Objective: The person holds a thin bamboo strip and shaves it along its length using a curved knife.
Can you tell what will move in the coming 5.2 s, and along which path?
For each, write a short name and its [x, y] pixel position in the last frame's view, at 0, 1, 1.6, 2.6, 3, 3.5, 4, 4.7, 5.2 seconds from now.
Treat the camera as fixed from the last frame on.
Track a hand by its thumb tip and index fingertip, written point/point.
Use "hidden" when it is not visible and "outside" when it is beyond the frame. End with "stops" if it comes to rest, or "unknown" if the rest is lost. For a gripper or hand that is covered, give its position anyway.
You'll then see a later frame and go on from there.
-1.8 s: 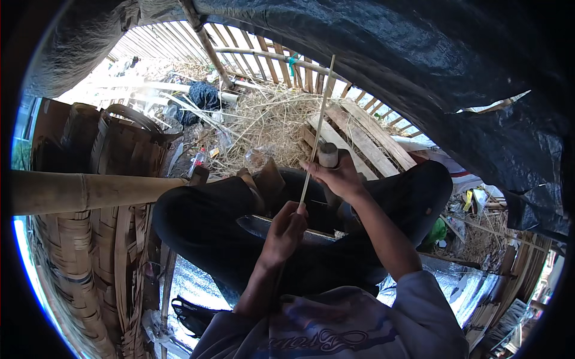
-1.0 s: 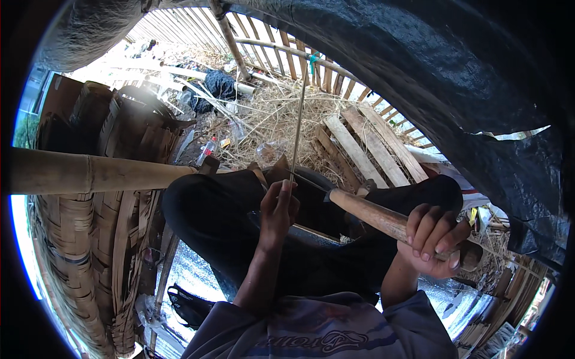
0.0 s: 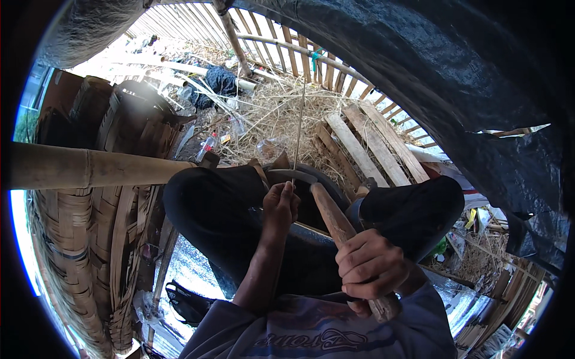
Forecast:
curved knife with wooden handle: [334, 220] [333, 215] [338, 189] [341, 192] [328, 200] [332, 202] [335, 215] [338, 200] [342, 197]
right hand: [344, 298]/[350, 289] [348, 308]/[351, 281] [328, 274]/[337, 257] [367, 273]/[367, 254] [333, 279]/[339, 263] [347, 271]/[350, 260] [362, 292]/[363, 277] [357, 274]/[358, 260] [362, 256]/[361, 247]

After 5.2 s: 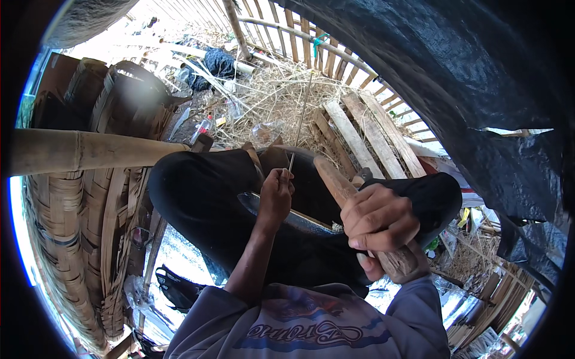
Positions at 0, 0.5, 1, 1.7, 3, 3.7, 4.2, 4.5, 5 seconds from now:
thin bamboo strip: [301, 118] [293, 120] [296, 124] [300, 128] [305, 131] [305, 126] [303, 116] [304, 116] [306, 130]
curved knife with wooden handle: [338, 185] [324, 179] [320, 181] [324, 180] [324, 175] [341, 156] [365, 150] [359, 157] [323, 169]
right hand: [356, 249]/[355, 239] [340, 240]/[342, 232] [316, 253]/[320, 240] [316, 259]/[324, 238] [311, 249]/[314, 238] [340, 210]/[347, 205] [391, 121]/[391, 124] [350, 129]/[351, 129] [296, 149]/[301, 152]

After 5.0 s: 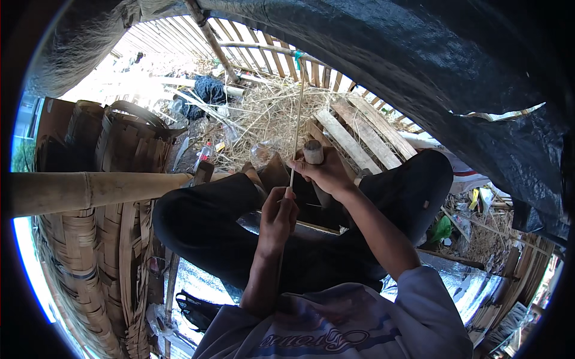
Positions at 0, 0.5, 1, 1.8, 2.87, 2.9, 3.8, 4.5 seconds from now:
thin bamboo strip: [296, 144] [311, 153] [296, 171] [270, 162] [276, 155] [275, 153] [282, 149] [279, 148]
curved knife with wooden handle: [318, 178] [332, 152] [335, 158] [308, 196] [294, 210] [296, 215] [301, 183] [300, 185]
left hand: [289, 191]/[295, 195] [280, 249]/[283, 251] [260, 272]/[263, 275] [271, 192]/[279, 194] [275, 191]/[282, 196] [276, 190]/[283, 196] [283, 193]/[287, 198] [281, 190]/[280, 193]
right hand: [289, 163]/[295, 165] [319, 114]/[322, 120] [322, 113]/[328, 123] [357, 243]/[356, 226] [310, 279]/[313, 264] [310, 289]/[314, 272] [305, 246]/[307, 235] [303, 248]/[303, 239]

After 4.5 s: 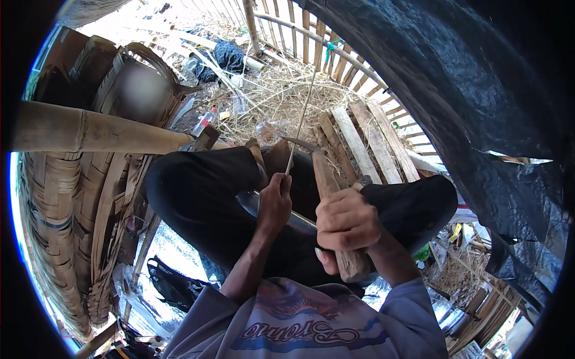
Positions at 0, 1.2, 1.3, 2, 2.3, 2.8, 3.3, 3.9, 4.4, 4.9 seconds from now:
thin bamboo strip: [298, 133] [308, 140] [297, 129] [293, 110] [295, 109] [297, 149] [296, 161] [273, 178] [272, 180] [277, 173]
curved knife with wooden handle: [326, 180] [341, 132] [339, 143] [371, 172] [361, 186] [374, 148] [362, 155] [361, 178] [353, 200] [330, 216]
left hand: [289, 177]/[286, 179] [294, 184]/[292, 185] [288, 181]/[287, 183] [277, 169]/[284, 176] [277, 166]/[285, 176] [286, 180]/[295, 184] [285, 191]/[293, 190] [271, 208]/[277, 203] [269, 194]/[268, 193] [273, 185]/[279, 190]
right hand: [313, 246]/[319, 237] [320, 165]/[323, 160] [326, 186]/[330, 181] [453, 182]/[441, 172] [441, 206]/[422, 191] [451, 129]/[440, 131] [439, 132]/[427, 135] [434, 159]/[420, 156] [416, 221]/[399, 203] [350, 286]/[355, 271]

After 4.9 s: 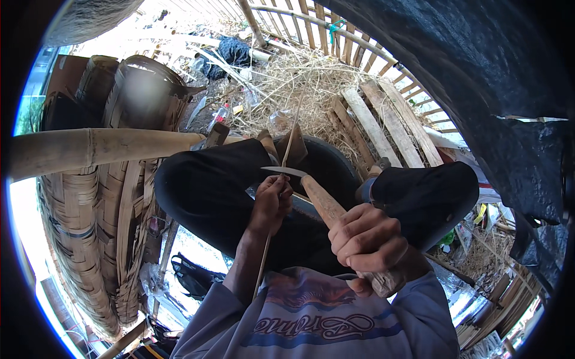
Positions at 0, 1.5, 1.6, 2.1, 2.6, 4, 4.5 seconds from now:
thin bamboo strip: [284, 163] [295, 171] [296, 170] [302, 169] [300, 162] [285, 141] [281, 137]
curved knife with wooden handle: [327, 206] [328, 183] [327, 181] [335, 177] [366, 162] [357, 159] [366, 175]
left hand: [281, 175]/[288, 180] [299, 180]/[295, 184] [300, 178]/[295, 182] [305, 182]/[298, 185] [302, 177]/[298, 182] [281, 179]/[288, 183] [278, 169]/[286, 170]
right hand: [348, 280]/[356, 265] [335, 232]/[341, 222] [351, 234]/[357, 223] [361, 218]/[366, 206] [346, 129]/[353, 134] [351, 143]/[355, 151] [431, 194]/[422, 189]

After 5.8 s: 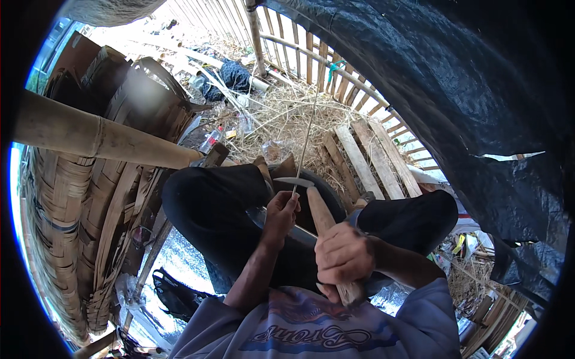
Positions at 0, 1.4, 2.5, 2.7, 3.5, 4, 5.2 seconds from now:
thin bamboo strip: [301, 162] [307, 165] [308, 161] [314, 164] [300, 169] [305, 164] [311, 152]
curved knife with wooden handle: [323, 217] [331, 175] [357, 167] [342, 167] [347, 177] [386, 155] [386, 153]
left hand: [295, 194]/[299, 197] [293, 196]/[299, 201] [294, 199]/[299, 207] [299, 206]/[303, 216] [293, 197]/[299, 204] [300, 197]/[300, 201] [299, 194]/[303, 198]
right hand: [316, 282]/[324, 269] [317, 228]/[326, 222] [338, 144]/[341, 150] [319, 150]/[323, 158] [322, 165]/[330, 173] [448, 147]/[437, 146] [439, 146]/[430, 144]

